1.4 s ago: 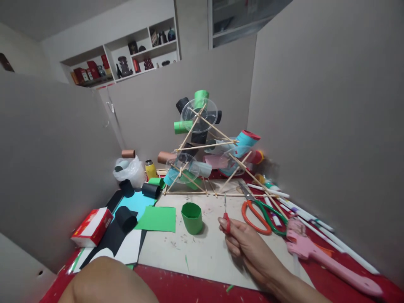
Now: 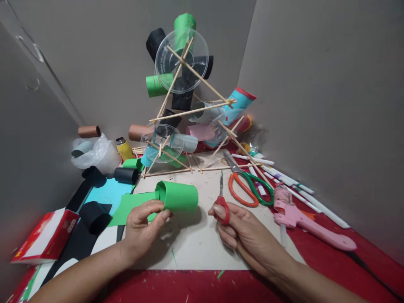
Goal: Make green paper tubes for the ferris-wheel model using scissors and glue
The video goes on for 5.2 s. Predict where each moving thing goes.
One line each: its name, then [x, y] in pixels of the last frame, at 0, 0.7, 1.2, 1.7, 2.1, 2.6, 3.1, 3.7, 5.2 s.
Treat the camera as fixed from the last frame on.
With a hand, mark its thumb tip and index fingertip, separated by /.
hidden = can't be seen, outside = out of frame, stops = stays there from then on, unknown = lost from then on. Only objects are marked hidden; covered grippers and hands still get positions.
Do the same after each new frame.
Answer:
green paper tube: [177, 196] [191, 220] [190, 219] [183, 205] [183, 210] [184, 210] [186, 213] [192, 210] [174, 203]
small red-handled scissors: [222, 199] [222, 199] [221, 200] [223, 198] [233, 198] [230, 203] [225, 212] [224, 197] [205, 221]
left hand: [167, 213]/[170, 214] [180, 247]/[188, 241] [179, 236]/[185, 231] [179, 218]/[181, 228] [174, 208]/[178, 220] [170, 202]/[168, 207] [171, 204]/[175, 211] [184, 229]/[187, 213] [175, 225]/[187, 223]
right hand: [213, 205]/[211, 216] [213, 205]/[221, 221] [212, 206]/[220, 223] [214, 204]/[206, 210] [215, 204]/[208, 202] [207, 213]/[205, 196] [201, 225]/[201, 192] [211, 206]/[205, 193] [200, 231]/[221, 237]

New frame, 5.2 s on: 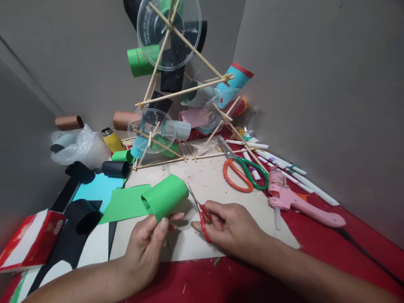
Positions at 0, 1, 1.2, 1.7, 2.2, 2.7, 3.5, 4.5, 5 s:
small red-handled scissors: [200, 212] [200, 205] stops
right hand: [195, 223]/[216, 227] [202, 217]/[216, 226] [202, 217]/[217, 226] [202, 215]/[216, 228] [203, 217]/[219, 227] [203, 216]/[219, 229] [199, 215]/[223, 226] stops

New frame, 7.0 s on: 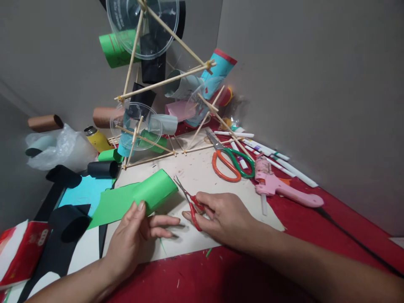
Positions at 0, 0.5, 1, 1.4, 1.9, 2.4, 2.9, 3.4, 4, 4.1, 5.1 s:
left hand: [147, 201]/[147, 215] [157, 207]/[148, 227] [156, 206]/[150, 225] [158, 208]/[153, 228] [158, 209]/[159, 225] [158, 208]/[162, 222] [159, 206]/[168, 214] [160, 207]/[171, 213] [160, 207]/[170, 207] [160, 207]/[169, 205] [160, 211]/[168, 205]

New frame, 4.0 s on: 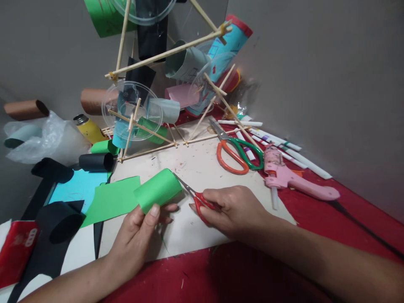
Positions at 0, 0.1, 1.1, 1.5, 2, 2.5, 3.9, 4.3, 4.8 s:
left hand: [161, 205]/[171, 203] [160, 205]/[170, 201] [160, 208]/[169, 201] [161, 210]/[170, 205] [160, 209]/[168, 212] [160, 209]/[168, 214] [163, 212]/[172, 202] [162, 213]/[169, 201] [161, 211]/[168, 200]

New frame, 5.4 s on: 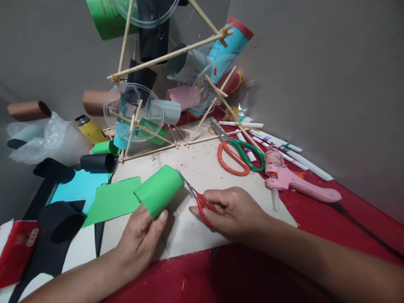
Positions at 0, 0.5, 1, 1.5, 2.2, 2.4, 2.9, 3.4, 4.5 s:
green paper tube: [159, 191] [154, 187] [156, 189] [154, 185] [154, 188] [156, 189] stops
left hand: [165, 214]/[173, 220] [158, 206]/[163, 212] [166, 210]/[156, 237] [155, 196]/[149, 220] [159, 204]/[164, 228] [161, 204]/[173, 214] [161, 207]/[159, 235] [158, 208]/[162, 231] [159, 207]/[174, 205]

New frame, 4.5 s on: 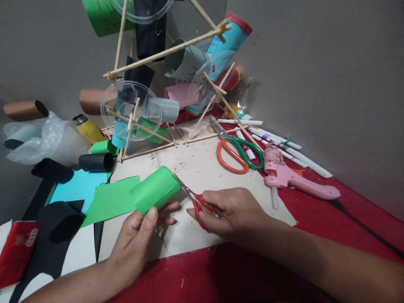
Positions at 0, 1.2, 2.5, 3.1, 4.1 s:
left hand: [157, 206]/[173, 204] [159, 206]/[172, 203] [159, 209]/[171, 211] [159, 209]/[171, 214] [159, 211]/[169, 214]

